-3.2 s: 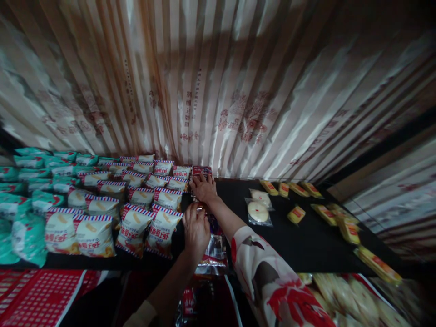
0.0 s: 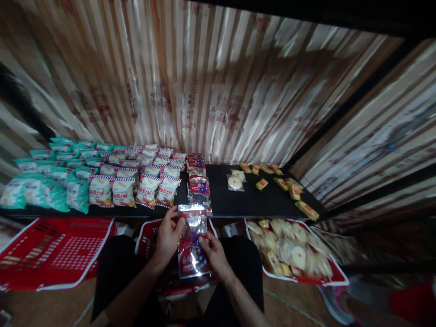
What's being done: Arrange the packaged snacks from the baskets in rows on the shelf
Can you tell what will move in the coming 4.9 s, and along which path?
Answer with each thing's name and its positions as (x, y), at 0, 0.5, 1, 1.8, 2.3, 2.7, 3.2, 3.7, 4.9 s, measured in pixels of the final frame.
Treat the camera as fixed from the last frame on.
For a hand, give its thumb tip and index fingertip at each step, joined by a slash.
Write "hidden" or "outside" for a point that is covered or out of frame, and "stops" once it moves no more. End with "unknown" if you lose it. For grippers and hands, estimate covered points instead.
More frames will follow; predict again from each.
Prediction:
red and silver foil snack packet: (193, 242) (205, 215) (209, 215) (207, 190) (200, 185) (206, 186) (213, 222) (214, 217) (202, 201)
left hand: (181, 220)/(176, 209) (202, 221)/(198, 213) (202, 220)/(201, 212) (204, 189)/(202, 188) (197, 185)/(194, 180) (200, 187)/(194, 177) (206, 214)/(199, 201) (202, 225)/(204, 222) (196, 209)/(194, 208)
right hand: (200, 238)/(196, 235) (212, 217)/(210, 217) (220, 210)/(219, 207) (211, 181)/(218, 174) (206, 175)/(206, 170) (214, 176)/(212, 174) (221, 218)/(220, 204) (224, 217)/(223, 225) (209, 198)/(208, 201)

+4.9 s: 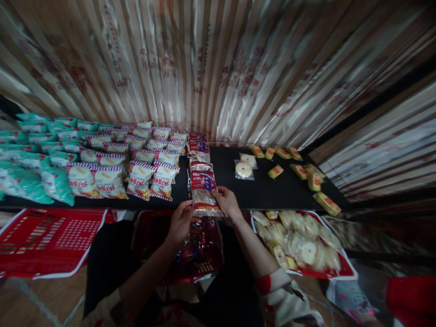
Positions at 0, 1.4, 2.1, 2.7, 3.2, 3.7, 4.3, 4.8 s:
red and silver foil snack packet: hidden hidden hidden (187, 233) (186, 231) (186, 245) (189, 245) (214, 236)
left hand: (196, 207)/(194, 203) (192, 208)/(193, 197) (174, 231)/(176, 226) (193, 254)/(189, 249) (186, 238)/(185, 237) (174, 231)/(173, 233) (170, 251)/(169, 252) (206, 236)/(203, 239)
right hand: (213, 190)/(212, 192) (212, 189)/(212, 182) (200, 223)/(196, 217) (189, 244)/(185, 244) (190, 232)/(189, 236) (197, 268)/(190, 238) (199, 253)/(193, 247) (222, 226)/(220, 225)

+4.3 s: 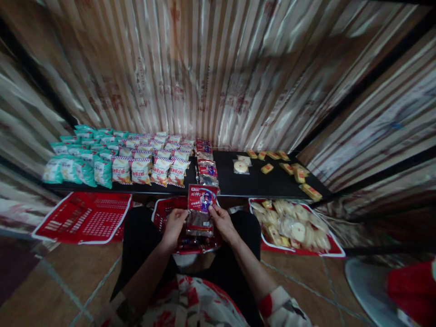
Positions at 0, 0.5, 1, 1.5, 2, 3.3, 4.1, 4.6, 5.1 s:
red and silver foil snack packet: (202, 210) (220, 204) (218, 182) (214, 175) (211, 177) stops
red and silver foil snack packet: hidden hidden hidden hidden hidden hidden (205, 221) (201, 214) (202, 210)
left hand: (189, 210)/(188, 214) (214, 200)/(212, 205) (215, 180)/(213, 182) (211, 174)/(210, 175) (208, 177)/(205, 178) (196, 183)/(195, 186) (198, 211)/(201, 212) (192, 207)/(194, 207) (196, 191)/(196, 196)
right hand: (210, 207)/(205, 209) (225, 195)/(224, 198) (222, 177)/(223, 177) (218, 172)/(220, 170) (218, 175)/(217, 173) (224, 177)/(225, 174) (208, 212)/(212, 209) (204, 213)/(205, 211) (205, 214)/(203, 215)

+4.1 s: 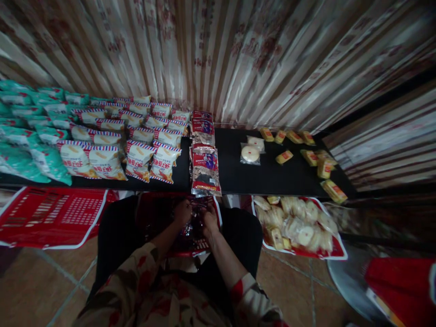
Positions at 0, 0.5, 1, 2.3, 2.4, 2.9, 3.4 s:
red and silver foil snack packet: (197, 219) (191, 220) (189, 235) (209, 166) stops
left hand: (190, 207)/(193, 208) (181, 210)/(183, 209) (182, 206)/(184, 210) (201, 188)/(207, 179) (201, 187)/(205, 178) (202, 191)/(206, 182) (209, 188)/(214, 177)
right hand: (201, 210)/(207, 203) (195, 218)/(197, 214) (194, 238)/(192, 232) (218, 165)/(224, 156) (216, 164)/(223, 154) (216, 166)/(216, 160) (216, 168)/(217, 162)

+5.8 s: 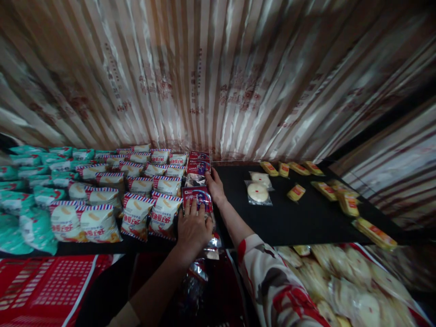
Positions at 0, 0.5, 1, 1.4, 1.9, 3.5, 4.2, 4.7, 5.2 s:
red and silver foil snack packet: hidden hidden hidden hidden hidden (189, 281) outside outside outside
left hand: (209, 218)/(204, 204) (210, 219)/(204, 204) (209, 219)/(203, 205) (210, 220)/(204, 205) (210, 222)/(202, 204) (182, 306)/(188, 304) (146, 300)/(167, 306) outside outside/(209, 310)
right hand: (208, 172)/(212, 166) (192, 175)/(193, 167) (190, 176)/(192, 166) (194, 173)/(195, 166) (234, 217)/(229, 211) unknown

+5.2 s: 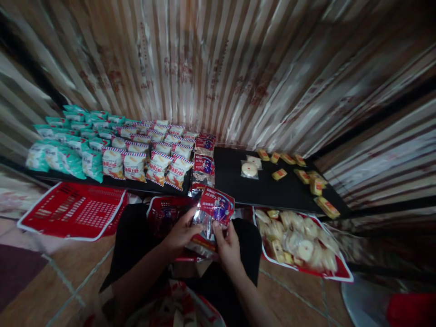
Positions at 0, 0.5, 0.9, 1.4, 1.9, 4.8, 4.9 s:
red and silver foil snack packet: (211, 221) (232, 185) (213, 157) (206, 152) (204, 153) stops
left hand: (205, 226)/(207, 211) (211, 207)/(210, 189) (208, 186)/(215, 175) (211, 183)/(212, 171) (210, 184)/(210, 172) unknown
right hand: (215, 222)/(214, 217) (237, 184)/(242, 178) (217, 155)/(225, 148) (209, 155)/(214, 146) (208, 158)/(211, 152) (176, 212)/(176, 215) (176, 215)/(177, 218)

